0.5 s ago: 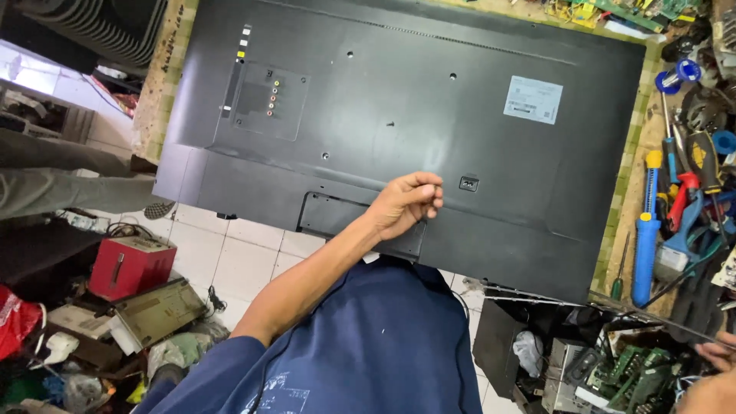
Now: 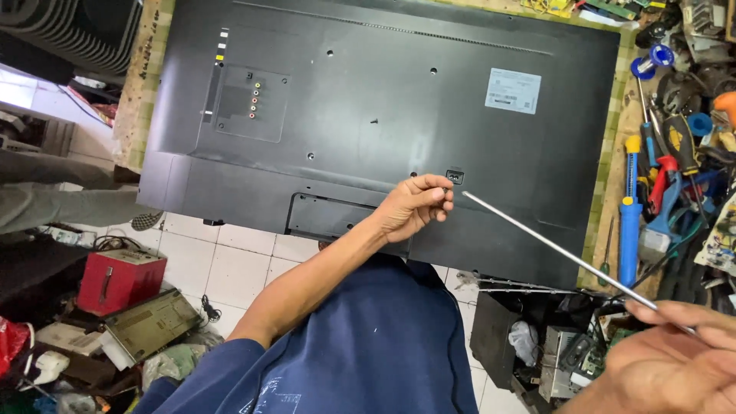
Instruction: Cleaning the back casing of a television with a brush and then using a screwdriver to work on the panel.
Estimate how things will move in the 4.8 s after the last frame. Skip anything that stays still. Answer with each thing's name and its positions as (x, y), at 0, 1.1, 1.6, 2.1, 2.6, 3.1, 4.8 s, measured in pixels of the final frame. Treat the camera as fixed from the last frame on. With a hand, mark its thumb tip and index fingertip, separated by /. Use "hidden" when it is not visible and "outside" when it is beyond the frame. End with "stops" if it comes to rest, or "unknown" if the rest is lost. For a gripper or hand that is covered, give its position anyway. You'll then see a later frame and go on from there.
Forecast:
long red-handled screwdriver: (638, 299) outside outside outside outside outside outside
small black screw: (446, 191) (616, 171) (639, 156) (637, 156) (633, 156) (630, 156) hidden
left hand: (442, 194)/(449, 186) (488, 216)/(484, 180) (488, 218)/(485, 184) (489, 218)/(486, 184) (490, 218)/(486, 184) (489, 218)/(485, 186) (672, 141)/(695, 147)
right hand: outside/(711, 323) outside outside outside/(727, 157) outside/(729, 147) outside unknown

